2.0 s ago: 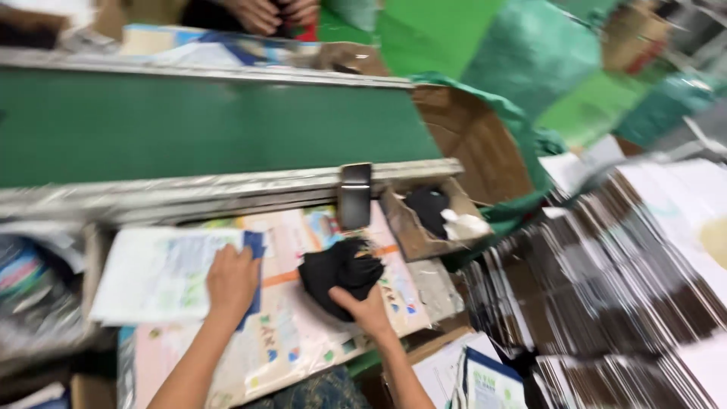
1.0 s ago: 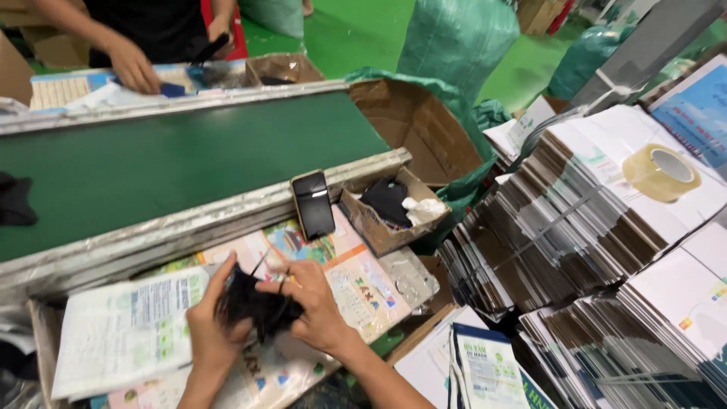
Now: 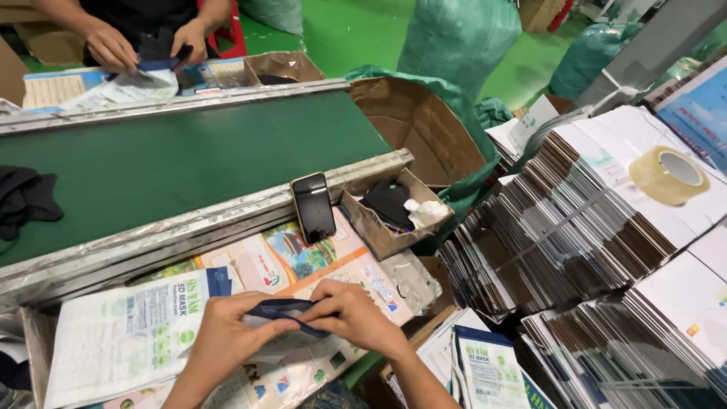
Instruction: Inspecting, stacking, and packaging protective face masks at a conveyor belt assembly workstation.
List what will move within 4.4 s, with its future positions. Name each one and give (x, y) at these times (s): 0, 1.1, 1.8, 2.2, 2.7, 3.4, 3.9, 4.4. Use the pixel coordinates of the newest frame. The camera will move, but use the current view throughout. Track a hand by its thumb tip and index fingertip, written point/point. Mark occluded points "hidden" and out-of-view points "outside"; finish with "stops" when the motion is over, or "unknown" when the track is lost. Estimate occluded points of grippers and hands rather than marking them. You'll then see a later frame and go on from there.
white and blue mask pouch: (284, 327) (347, 131) hidden hidden hidden hidden hidden hidden
stack of black face masks: (25, 199) (25, 199) (233, 215) (426, 293) (304, 270) (304, 304) (299, 294) (308, 310)
single black face mask: (387, 203) (387, 203) (387, 203) (387, 203) (387, 203) (398, 202) (302, 288) hidden
left hand: (289, 326)/(286, 307) (149, 205)/(81, 166) (198, 225)/(198, 210) (201, 288)/(219, 264) (300, 302)/(288, 290) (302, 328)/(292, 305) (281, 311)/(288, 298) (312, 342)/(277, 287)
right hand: (310, 330)/(299, 316) (384, 175)/(389, 171) (289, 216)/(290, 179) (344, 267)/(339, 238) (339, 263)/(352, 236) (401, 198)/(401, 191) (312, 324)/(298, 313) (307, 339)/(308, 295)

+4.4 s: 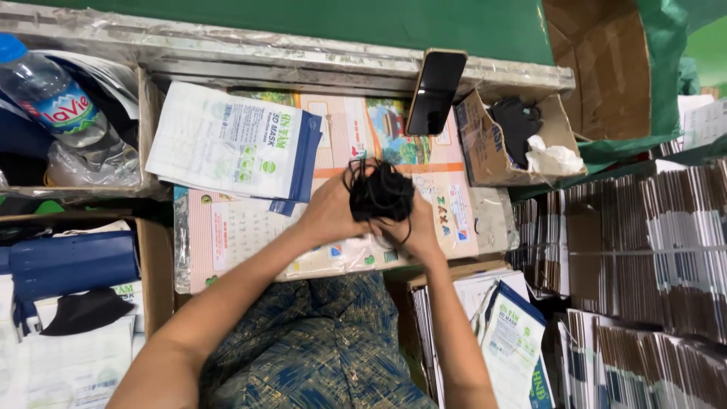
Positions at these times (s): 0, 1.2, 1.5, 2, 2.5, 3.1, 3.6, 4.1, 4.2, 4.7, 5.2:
stack of black face masks: (381, 194) (399, 184) (389, 192) (389, 226) (395, 252) hidden hidden hidden hidden hidden hidden
white and blue mask pouch: (235, 143) (281, 148) (279, 152) (356, 200) (372, 258) (397, 254) (364, 226) outside outside hidden hidden
white and blue mask pouch: hidden (291, 127) (296, 133) (375, 155) (375, 155) (375, 155) (375, 155) (359, 161) (347, 156) (260, 172) (263, 156)
left hand: (382, 228)/(374, 160) (332, 172)/(330, 165) (331, 172)/(331, 167) (371, 195)/(372, 150) (383, 266)/(400, 225) (401, 236)/(404, 226) (361, 181)/(358, 151) (372, 223)/(370, 178) (356, 219)/(350, 177) (267, 223)/(260, 190) outside
right hand: (373, 221)/(390, 181) (389, 195)/(403, 177) (376, 208)/(384, 184) (389, 226)/(395, 194) (384, 271)/(382, 242) (415, 242)/(422, 235) (418, 211)/(416, 208) (623, 220)/(617, 153) (618, 234)/(610, 147) (355, 176)/outside unknown

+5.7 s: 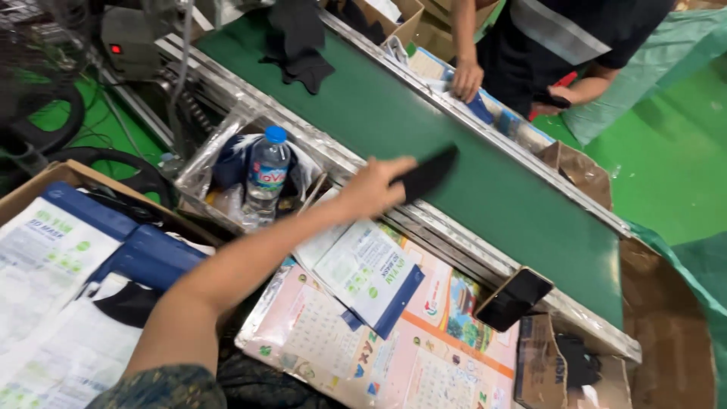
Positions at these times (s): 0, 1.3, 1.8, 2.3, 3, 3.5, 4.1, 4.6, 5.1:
stack of black face masks: (425, 175) hidden hidden hidden outside outside (587, 403) (504, 408) (494, 404)
single black face mask: hidden hidden hidden (338, 139) outside outside hidden hidden hidden
left hand: (406, 190)/(415, 167) (224, 13)/(218, 5) (266, 29)/(234, 8) (337, 158)/(327, 122) outside (526, 343)/(533, 333) (434, 394)/(444, 353) outside/(446, 351) (408, 401)/(449, 348)

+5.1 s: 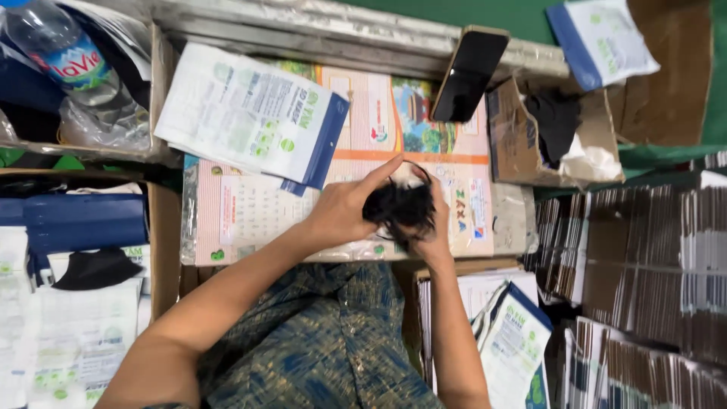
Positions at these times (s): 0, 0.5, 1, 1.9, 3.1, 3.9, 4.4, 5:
white and blue mask pouch: (253, 116) (253, 116) (248, 116) (360, 195) (409, 218) outside outside outside
stack of black face masks: (400, 208) (396, 236) (416, 181) hidden hidden hidden hidden hidden
stack of black face masks: hidden hidden outside outside outside outside outside (391, 130)
left hand: (381, 219)/(397, 151) (369, 229)/(431, 189) (331, 130)/(322, 124) (404, 220)/(413, 180) (409, 207)/(413, 197) (288, 57)/outside outside (352, 116)/(357, 57)
right hand: (385, 212)/(413, 170) (379, 204)/(407, 152) (403, 191)/(419, 165) (397, 211)/(404, 202) (425, 208)/(431, 203) (537, 68)/(530, 59) (450, 119)/(454, 104) (430, 137)/(434, 93)

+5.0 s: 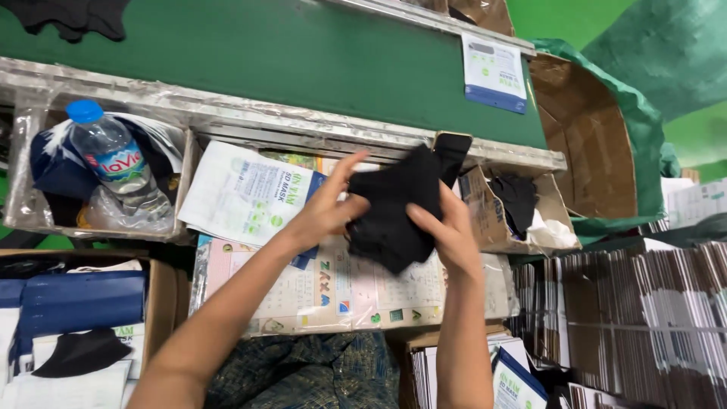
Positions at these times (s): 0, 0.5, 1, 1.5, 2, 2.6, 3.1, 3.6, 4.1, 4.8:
stack of black face masks: (396, 209) (416, 230) (378, 265) (376, 314) (392, 255) (374, 274) (396, 284) hidden hidden hidden
white and blue mask pouch: (252, 198) (252, 198) (252, 198) (252, 198) (245, 207) (340, 245) (367, 291) (381, 271) (368, 267) (446, 114)
stack of black face masks: (68, 17) (68, 17) (68, 17) (68, 17) (68, 17) (68, 17) (68, 17) (68, 17) (134, 22) (180, 26)
left hand: (360, 200)/(362, 158) (381, 270)/(380, 224) (378, 288)/(371, 232) (370, 307)/(400, 265) (308, 210)/(303, 210) (347, 242)/(355, 190) (382, 294)/(392, 227) (391, 284)/(393, 257) (403, 267)/(400, 257) (254, 65)/outside
right hand: (420, 215)/(420, 182) (419, 237)/(437, 215) (368, 286)/(381, 255) (361, 282)/(377, 229) (374, 267)/(387, 240) (373, 263)/(389, 239) (396, 307)/(399, 292) (401, 286)/(399, 271) (409, 264)/(417, 268) (473, 164)/(503, 144)

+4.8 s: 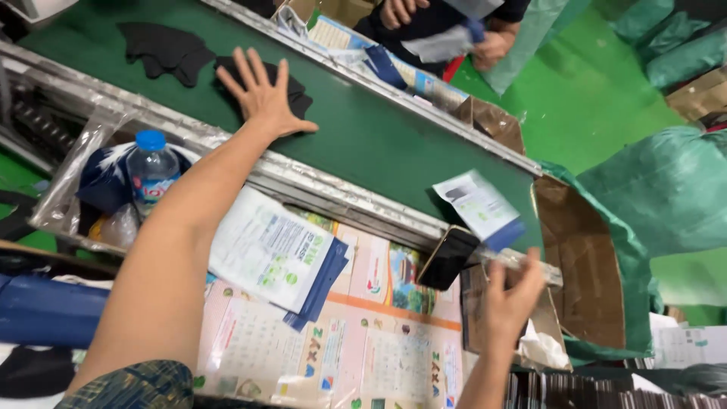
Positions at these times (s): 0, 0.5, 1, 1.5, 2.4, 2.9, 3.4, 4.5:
stack of black face masks: (264, 89) (393, 215) (461, 367) (412, 356) (388, 400) (407, 354) (375, 342) hidden
white and blue mask pouch: (276, 250) (276, 250) (276, 250) (276, 250) (276, 250) (283, 262) (304, 282) (356, 352)
left hand: (314, 129)/(281, 61) (368, 205)/(371, 192) (351, 311)/(357, 285) (378, 361)/(378, 326) (373, 386)/(396, 359) (334, 298)/(332, 296) (361, 309)/(363, 306) (388, 376)/(378, 327)
right hand: (499, 263)/(531, 251) (438, 273)/(470, 241) (458, 340)/(475, 317) (417, 363)/(479, 335) (367, 368)/(383, 336) (383, 343)/(404, 319) (393, 320)/(395, 303) (443, 339)/(441, 329)

